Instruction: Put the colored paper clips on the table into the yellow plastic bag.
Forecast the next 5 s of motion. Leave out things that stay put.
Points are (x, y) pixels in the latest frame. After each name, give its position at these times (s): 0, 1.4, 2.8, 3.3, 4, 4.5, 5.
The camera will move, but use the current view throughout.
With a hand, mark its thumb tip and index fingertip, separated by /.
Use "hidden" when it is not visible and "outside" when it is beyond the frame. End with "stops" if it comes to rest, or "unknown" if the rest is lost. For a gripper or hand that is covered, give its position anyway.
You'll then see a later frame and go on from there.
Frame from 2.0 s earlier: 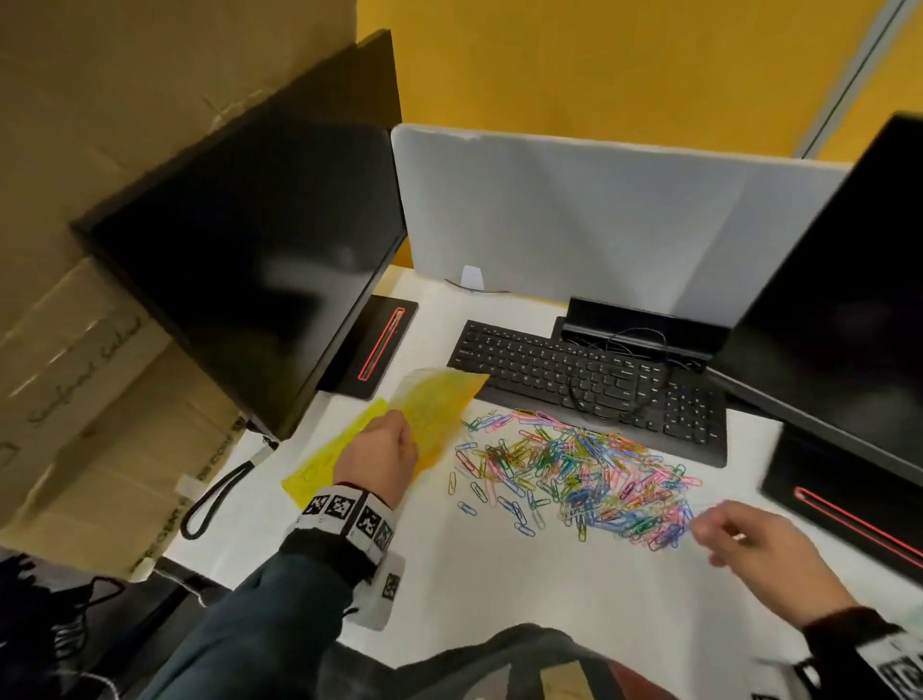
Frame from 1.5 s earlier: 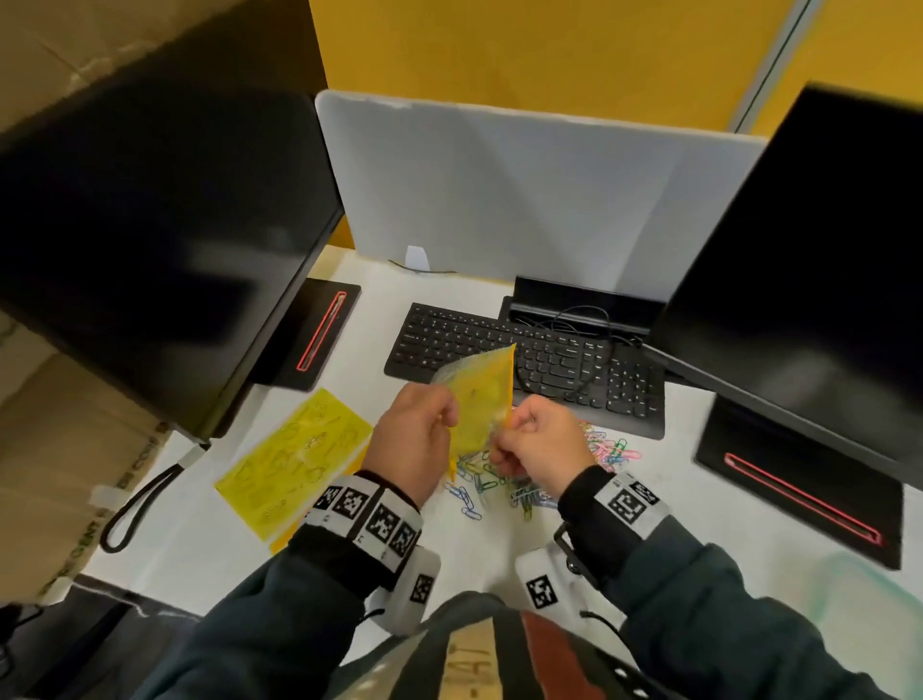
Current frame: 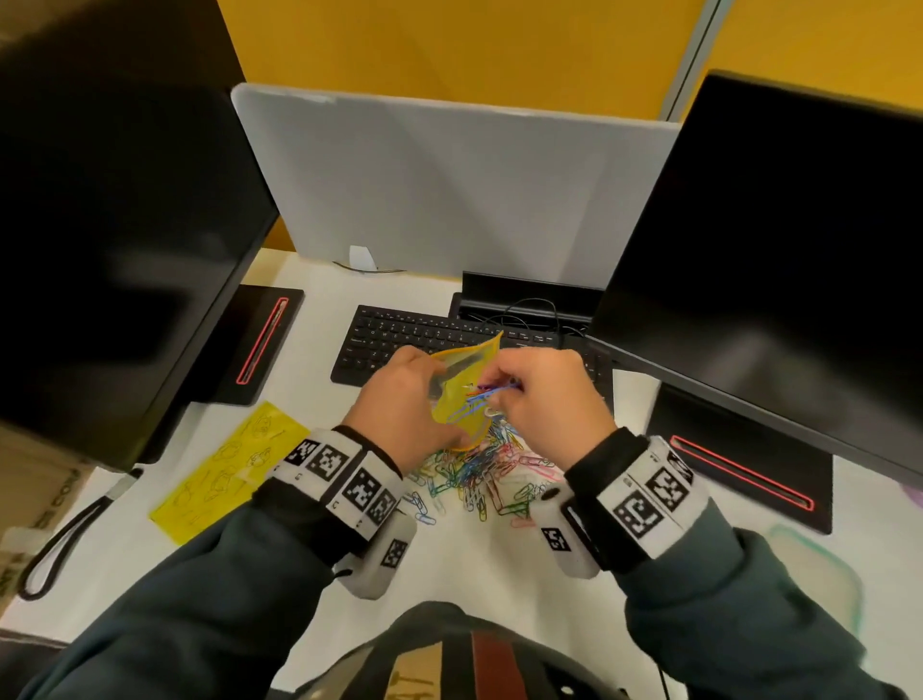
yellow plastic zip bag: (464, 387) (432, 422) (390, 401) (384, 385) (401, 399) (400, 406) (403, 418)
colored paper clips: (487, 393) (437, 415) (473, 458) (471, 453) (482, 457) (478, 460) (460, 395)
left hand: (473, 440)/(447, 368) (425, 475)/(424, 413) (358, 389)/(389, 383) (378, 408)/(369, 403) (389, 417)/(377, 416) (388, 421)/(376, 422) (395, 435)/(380, 428)
right hand: (490, 391)/(475, 385) (436, 434)/(432, 397) (501, 512)/(506, 483) (497, 482)/(497, 488) (497, 517)/(553, 437) (490, 493)/(483, 475) (466, 420)/(471, 406)

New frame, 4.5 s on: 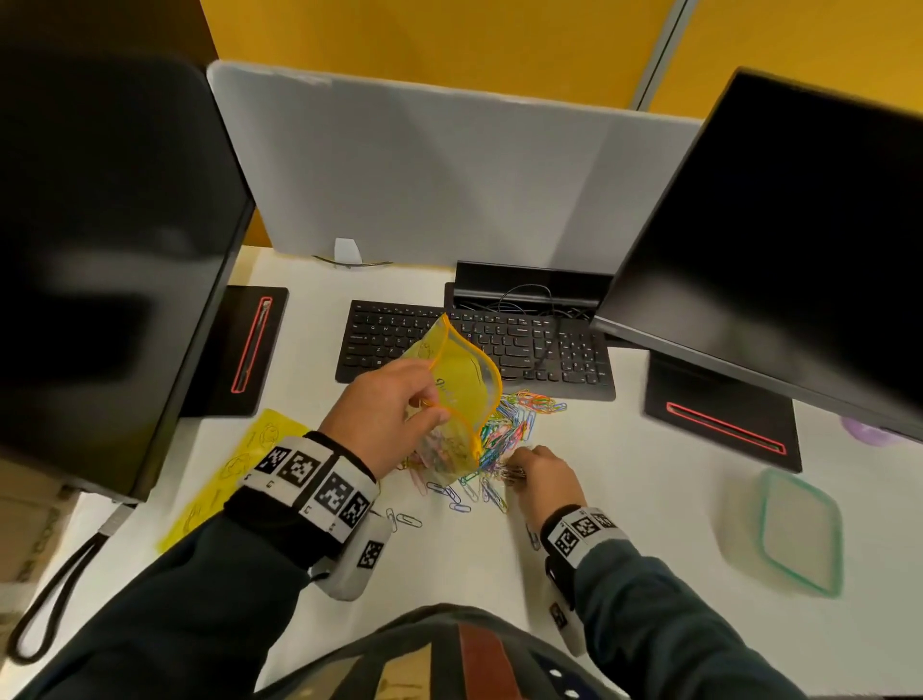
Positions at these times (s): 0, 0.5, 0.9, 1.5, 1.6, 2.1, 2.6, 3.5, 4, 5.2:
yellow plastic zip bag: (456, 397) (459, 409) (457, 402) (438, 392) (432, 392) (445, 407) (450, 416) (443, 414) (433, 402) (417, 404)
colored paper clips: (505, 445) (518, 381) (506, 443) (492, 441) (491, 440) (498, 456) (499, 461) (510, 459) (480, 460) (484, 446)
left hand: (445, 413)/(433, 416) (452, 426)/(437, 421) (442, 416)/(432, 411) (423, 406)/(410, 405) (417, 408)/(403, 407) (433, 422)/(416, 419) (431, 427)/(418, 427) (428, 429)/(413, 426) (419, 417)/(406, 414) (406, 419)/(390, 419)
right hand: (522, 474)/(509, 459) (524, 404)/(530, 390) (523, 421)/(535, 379) (531, 483)/(532, 395) (533, 480)/(535, 403) (544, 467)/(533, 462) (536, 378)/(544, 350) (523, 468)/(515, 461) (473, 357)/(481, 359) (536, 526)/(512, 534)

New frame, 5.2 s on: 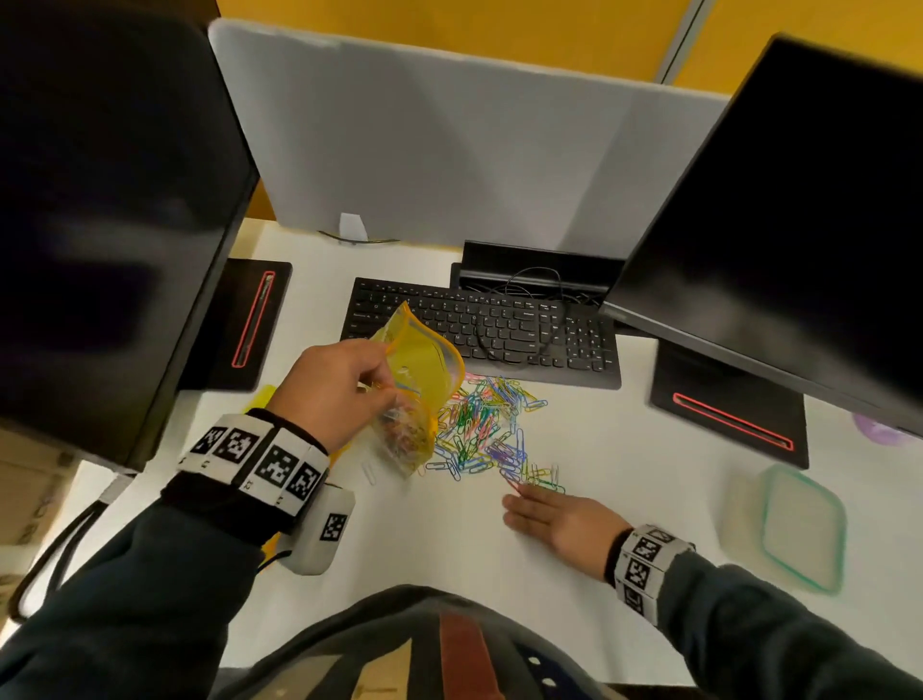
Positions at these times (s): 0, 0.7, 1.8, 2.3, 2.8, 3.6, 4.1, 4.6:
yellow plastic zip bag: (415, 385) (446, 411) (444, 433) (436, 432) (426, 430) stops
colored paper clips: (485, 430) (500, 434) (502, 433) (502, 433) (498, 438) (523, 452) (485, 426) (481, 433)
left hand: (404, 400)/(388, 399) (433, 423)/(418, 419) (426, 434)/(422, 433) (418, 434)/(411, 434) (415, 438)/(400, 433) stops
right hand: (534, 512)/(509, 519) (536, 472)/(518, 462) (569, 541)/(585, 522) (577, 496)/(569, 490) (536, 515)/(499, 456) (530, 454)/(513, 452) (510, 386)/(488, 358) (501, 472)/(489, 430)

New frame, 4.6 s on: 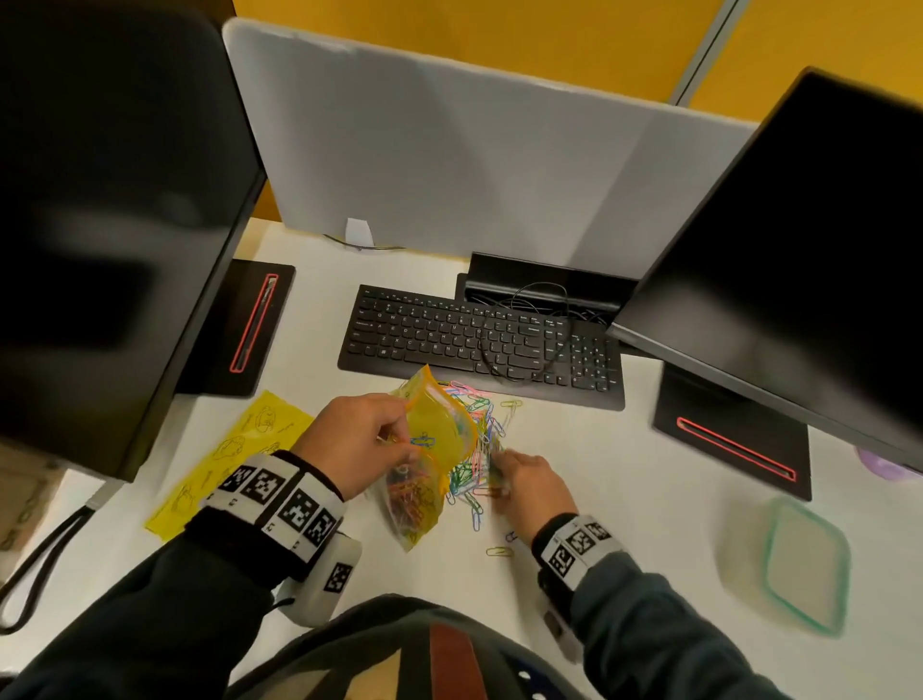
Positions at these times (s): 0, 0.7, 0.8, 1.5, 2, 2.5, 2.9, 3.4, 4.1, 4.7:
colored paper clips: (482, 450) (506, 443) (489, 429) (483, 456) (483, 457) (485, 454) (479, 455) (473, 452) (478, 457) (476, 409)
right hand: (501, 492)/(490, 448) (514, 456)/(505, 454) (492, 435)/(492, 426) (524, 558)/(553, 503) (479, 554)/(512, 493) (495, 479)/(500, 447) (512, 539)/(488, 471) (485, 489)/(473, 476) (499, 477)/(497, 480) (484, 402)/(489, 396)

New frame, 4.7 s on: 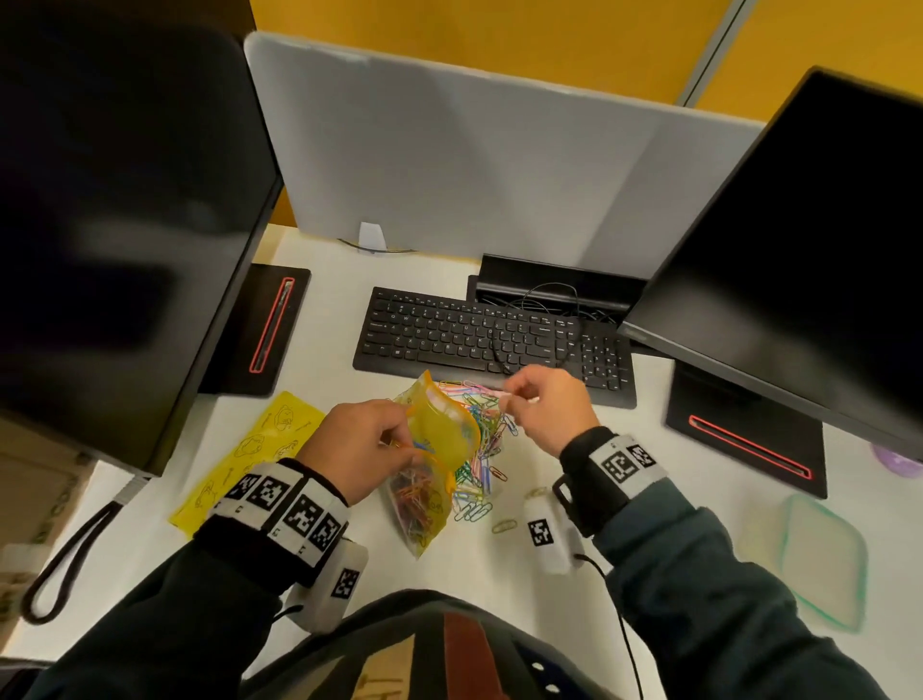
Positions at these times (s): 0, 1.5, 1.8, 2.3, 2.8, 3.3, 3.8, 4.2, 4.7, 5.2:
yellow plastic zip bag: (430, 460) (423, 459) (418, 457) (421, 458) (417, 463) (413, 458) (426, 474) (415, 476) stops
colored paper clips: (493, 401) (480, 420) (472, 427) (474, 426) (470, 462) (470, 462) (470, 462) (470, 462) (475, 436) (471, 434)
left hand: (421, 460)/(404, 457) (413, 459)/(399, 455) (411, 458)/(396, 455) (413, 457)/(399, 455) (410, 461)/(397, 455) (399, 457)/(388, 454) (413, 475)/(400, 472) (400, 478)/(388, 476) stops
right hand: (498, 398)/(502, 393) (488, 418)/(499, 382) (478, 476)/(485, 420) (517, 438)/(506, 437) (472, 414)/(439, 402) (445, 626)/(432, 565) (511, 510)/(540, 447) (545, 476)/(536, 450) (494, 509)/(502, 454) (495, 469)/(487, 463)

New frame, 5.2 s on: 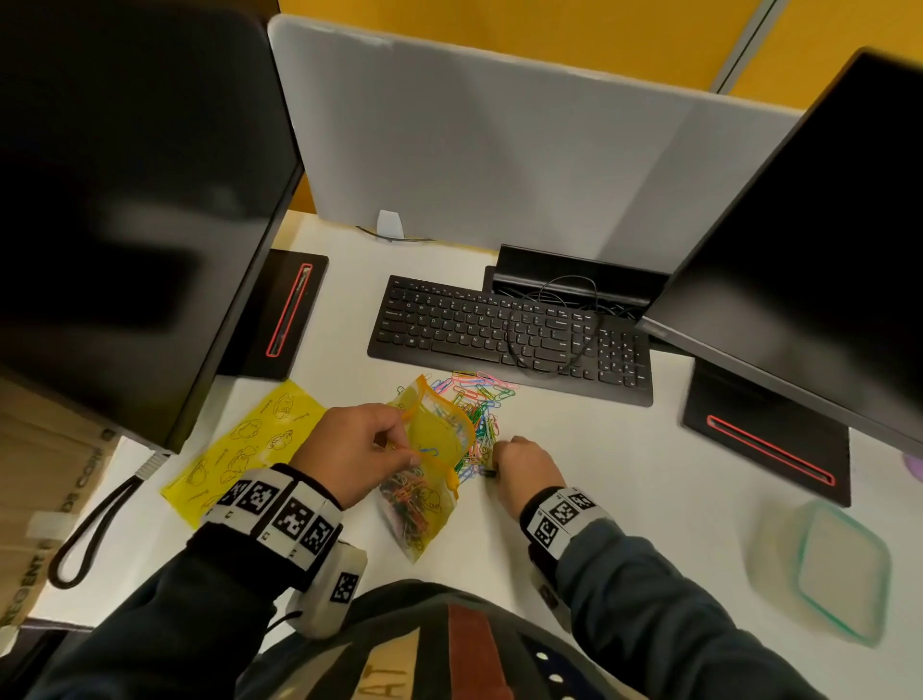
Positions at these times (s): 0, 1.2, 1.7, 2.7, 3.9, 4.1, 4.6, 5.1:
yellow plastic zip bag: (425, 465) (428, 467) (426, 474) (428, 481) (391, 474) (392, 475) (411, 478) (406, 479)
colored paper clips: (482, 424) (481, 421) (481, 421) (481, 421) (457, 424) (466, 429) (481, 414) (472, 432)
left hand: (414, 462)/(403, 461) (418, 464)/(405, 462) (419, 471)/(409, 468) (421, 473)/(411, 474) (377, 473)/(362, 474) (379, 473)/(363, 474) (395, 475)/(384, 474) (392, 475)/(378, 475)
right hand: (506, 461)/(497, 455) (529, 474)/(510, 440) (531, 495)/(521, 488) (541, 510)/(519, 508) (459, 478)/(448, 437) (474, 474)/(464, 445) (490, 423)/(481, 409) (462, 488)/(490, 420)

